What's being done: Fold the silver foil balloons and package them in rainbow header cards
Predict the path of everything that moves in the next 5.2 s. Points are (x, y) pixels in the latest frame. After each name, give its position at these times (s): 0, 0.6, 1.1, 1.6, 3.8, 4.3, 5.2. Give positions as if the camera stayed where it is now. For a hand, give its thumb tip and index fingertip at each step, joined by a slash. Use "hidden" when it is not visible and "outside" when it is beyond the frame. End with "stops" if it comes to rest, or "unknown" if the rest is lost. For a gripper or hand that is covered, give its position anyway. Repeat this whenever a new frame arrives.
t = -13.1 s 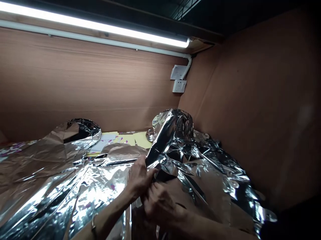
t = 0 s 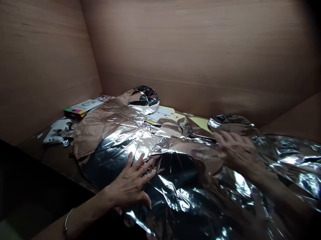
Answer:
silver foil balloon: (186, 187) (177, 182) (179, 188) (182, 189) (173, 154) (167, 153) (168, 150)
left hand: (154, 210)/(161, 170) (120, 211)/(130, 177) (129, 181)/(132, 176) unknown
right hand: (211, 141)/(210, 134) (160, 158)/(156, 145) (160, 159)/(155, 149) (159, 157)/(156, 142) unknown

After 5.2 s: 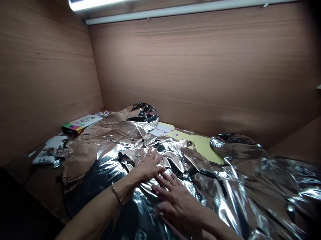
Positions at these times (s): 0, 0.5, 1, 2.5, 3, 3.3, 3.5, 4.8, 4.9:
silver foil balloon: (168, 177) (168, 182) (168, 181) (161, 183) (157, 190) (158, 196) (159, 195) (151, 216) (151, 218)
left hand: (166, 169)/(164, 156) (169, 170)/(163, 156) (168, 169)/(163, 155) (139, 139)/(151, 145) (136, 148)/(133, 148) unknown
right hand: (156, 200)/(150, 181) (156, 151)/(153, 145) (146, 141)/(146, 136) (161, 182)/(159, 181) (157, 208)/(152, 209) (156, 218)/(153, 219) (156, 218)/(152, 219) (159, 232)/(152, 207) (158, 234)/(150, 209)

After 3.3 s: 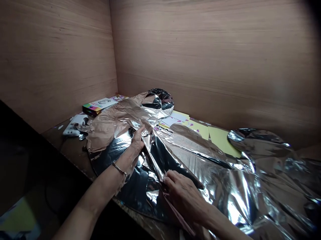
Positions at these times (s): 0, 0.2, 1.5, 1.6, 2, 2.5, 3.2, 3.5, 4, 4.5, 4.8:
silver foil balloon: (171, 173) (171, 173) (164, 187) (164, 188) (164, 190) (166, 190) (173, 196) (174, 186) (164, 151) (164, 152) (162, 163)
right hand: (167, 190)/(165, 190) (168, 190)/(164, 189) (169, 200)/(164, 181) (169, 201)/(162, 182) (167, 202)/(159, 182) (170, 200)/(163, 183) (190, 198)/(171, 187) (194, 200)/(177, 192) (176, 159)/(178, 171) (176, 157)/(178, 168) (176, 176)/(178, 189)

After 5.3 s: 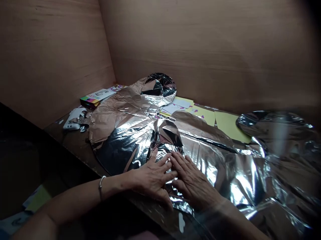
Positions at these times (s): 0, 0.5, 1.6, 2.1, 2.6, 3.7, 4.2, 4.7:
silver foil balloon: (168, 163) (169, 191) (168, 187) (167, 188) (162, 202) (169, 198) (166, 209) (174, 205)
left hand: (176, 213)/(183, 174) (143, 234)/(168, 210) (179, 236)/(185, 189) (179, 235)/(185, 189) (178, 227)/(182, 195) (172, 216)/(166, 177) (138, 212)/(161, 202) (156, 201)/(166, 190)
right hand: (171, 181)/(166, 164) outside/(169, 198) (159, 144)/(157, 141) (156, 139)/(158, 135) (160, 183)/(149, 177) (183, 200)/(173, 178) outside/(178, 198) (197, 222)/(179, 202)

